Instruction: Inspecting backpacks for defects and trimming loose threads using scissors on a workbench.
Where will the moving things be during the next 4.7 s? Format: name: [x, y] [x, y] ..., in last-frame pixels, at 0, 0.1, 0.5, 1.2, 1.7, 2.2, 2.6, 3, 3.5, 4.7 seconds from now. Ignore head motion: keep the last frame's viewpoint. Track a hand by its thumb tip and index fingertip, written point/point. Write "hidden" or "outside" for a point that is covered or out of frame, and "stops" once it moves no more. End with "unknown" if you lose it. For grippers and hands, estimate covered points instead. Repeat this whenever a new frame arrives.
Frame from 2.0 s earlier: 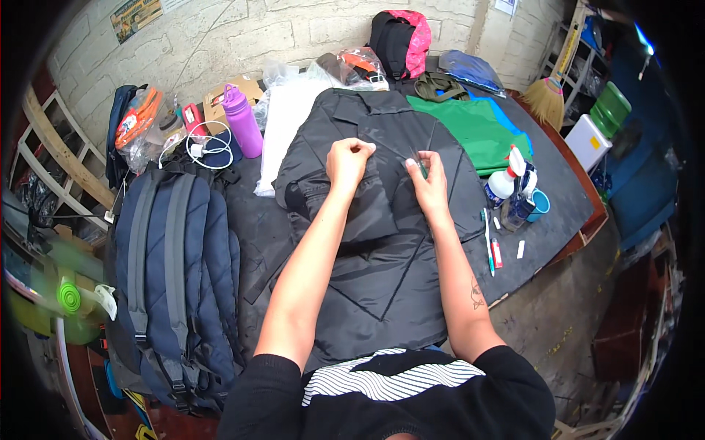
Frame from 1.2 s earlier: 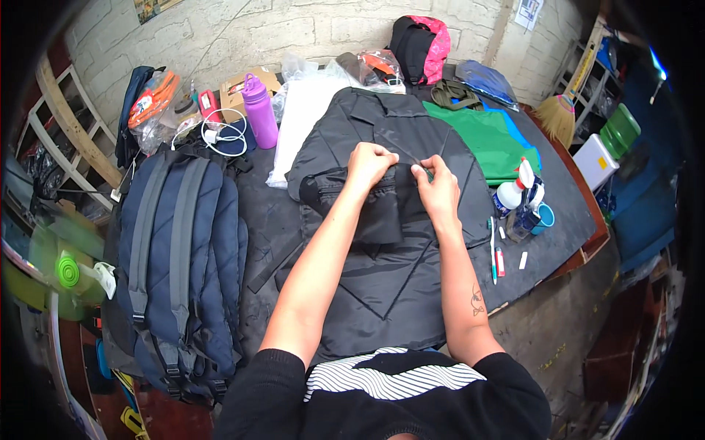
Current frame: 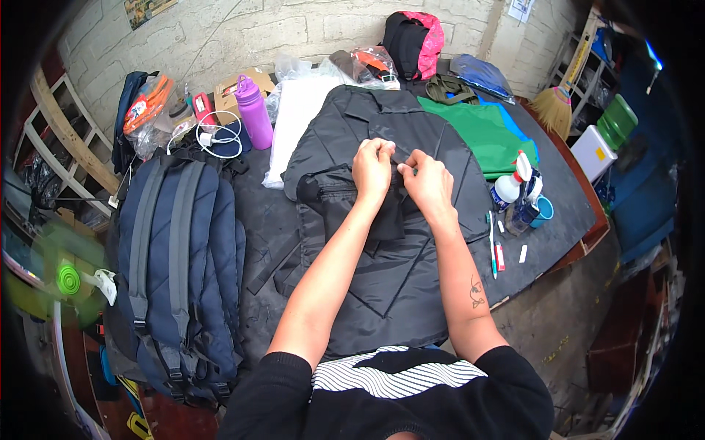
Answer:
black quilted backpack: [379, 255] [375, 254] [381, 227] [370, 251] [372, 224] [390, 207] [379, 219] [371, 225] [373, 232] [373, 232]
small green thread snips: [407, 166] [412, 164] [450, 136] [380, 184] [380, 158] [418, 174] [410, 191] [337, 226] [362, 238] [490, 272]
left hand: [389, 144]/[387, 149] [380, 138]/[379, 142] [314, 136]/[327, 143] [309, 184]/[320, 191] [327, 205]/[317, 193] [347, 189]/[341, 186] [321, 233]/[332, 236] [315, 221]/[318, 225] [332, 261]/[331, 266] [320, 285]/[312, 278]
right hand: [404, 167]/[414, 167] [405, 160]/[417, 155] [432, 146]/[436, 134] [376, 186]/[382, 173] [368, 180]/[375, 149] [412, 169]/[418, 162] [402, 191]/[412, 181] [342, 234]/[343, 218] [355, 245]/[359, 230] [470, 269]/[478, 264]

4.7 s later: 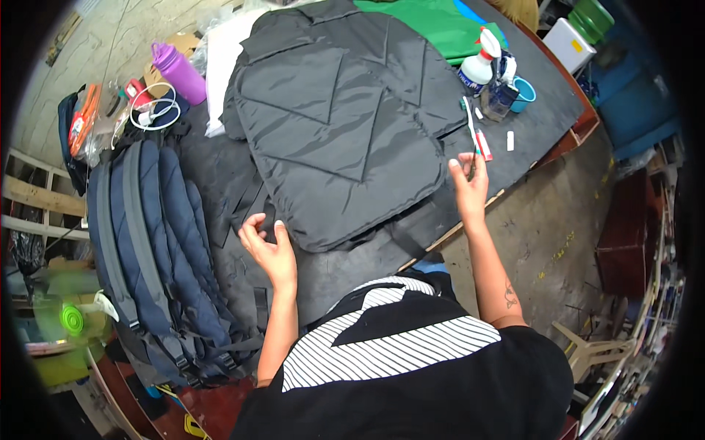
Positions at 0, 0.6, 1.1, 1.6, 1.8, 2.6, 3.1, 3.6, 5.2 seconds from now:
black quilted backpack: [331, 148] [329, 147] [326, 152] [327, 156] [325, 155] [329, 163] [331, 164] [330, 163] [334, 168]
small green thread snips: [474, 163] [479, 165] [476, 177] [447, 172] [446, 168] [427, 130] [428, 153] [428, 151] [405, 99]
left hand: [283, 220]/[272, 215] [417, 193]/[414, 162] [444, 166]/[441, 162] [433, 153]/[434, 150] [429, 146]/[431, 148] [379, 156]/[372, 134] [411, 151]/[408, 147] [404, 145]/[403, 140] [342, 66]/[343, 59]
right hand: [450, 162]/[458, 156] [464, 160]/[459, 170] [466, 175]/[470, 167] [446, 176]/[451, 166] [446, 175]/[451, 164] [418, 138]/[429, 130] [429, 157]/[433, 149] [430, 155]/[434, 148] [399, 96]/[398, 95]

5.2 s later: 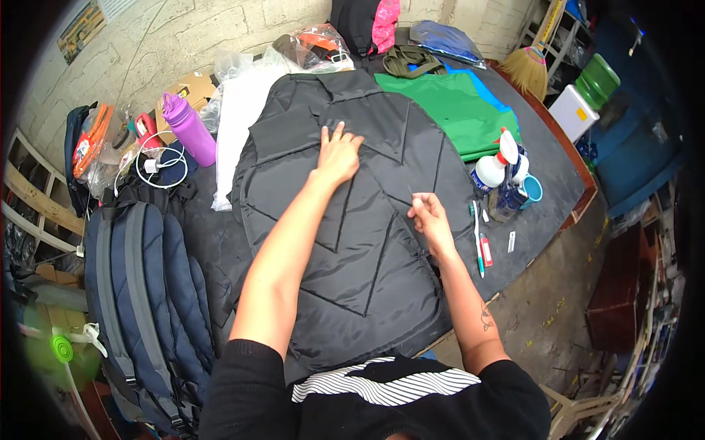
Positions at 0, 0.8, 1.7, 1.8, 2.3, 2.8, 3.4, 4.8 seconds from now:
black quilted backpack: [339, 253] [337, 259] [335, 263] [335, 264] [339, 267] [342, 282] [342, 292] [349, 270]
small green thread snips: [420, 202] [389, 180] [376, 170] [376, 170] [406, 202] [417, 219] [437, 292] [505, 275]
left hand: [362, 156]/[363, 147] [372, 152]/[369, 154] [366, 149]/[363, 152] [363, 147]/[361, 150] [247, 139]/[278, 159] [343, 252]/[328, 219] [415, 287]/[423, 258] [425, 180]/[407, 138]
right hand: [415, 200]/[413, 197] [385, 177]/[385, 175] [371, 170]/[372, 173] [371, 169]/[372, 172] [396, 211]/[402, 203] [407, 225]/[412, 217] [434, 291]/[431, 289] [510, 264]/[501, 256]

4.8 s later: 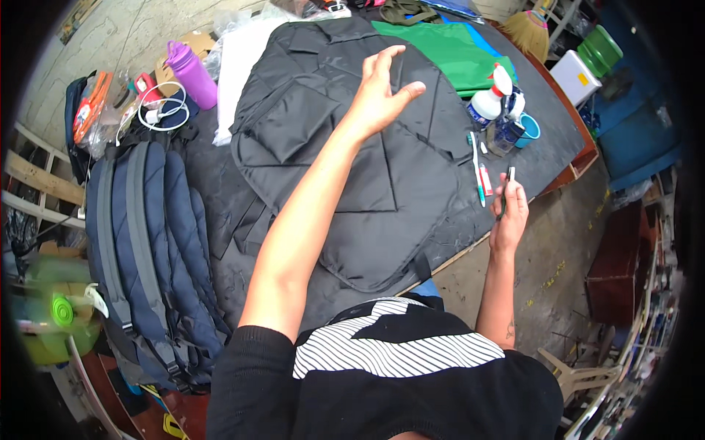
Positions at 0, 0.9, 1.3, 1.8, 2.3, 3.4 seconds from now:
black quilted backpack: [347, 181] [347, 150] [348, 147] [345, 149] [344, 149] [339, 151]
small green thread snips: [506, 196] [410, 221] [386, 223] [381, 221] [391, 222] [381, 226]
left hand: [418, 92]/[398, 56] [365, 210]/[362, 206] [370, 216]/[355, 209] [369, 218]/[353, 209] [368, 214]/[354, 211] [357, 221]/[355, 206]
right hand: [509, 184]/[500, 178] [404, 222]/[410, 204] [393, 228]/[394, 217] [387, 226]/[388, 219] [397, 227]/[402, 218] [385, 233]/[386, 215]

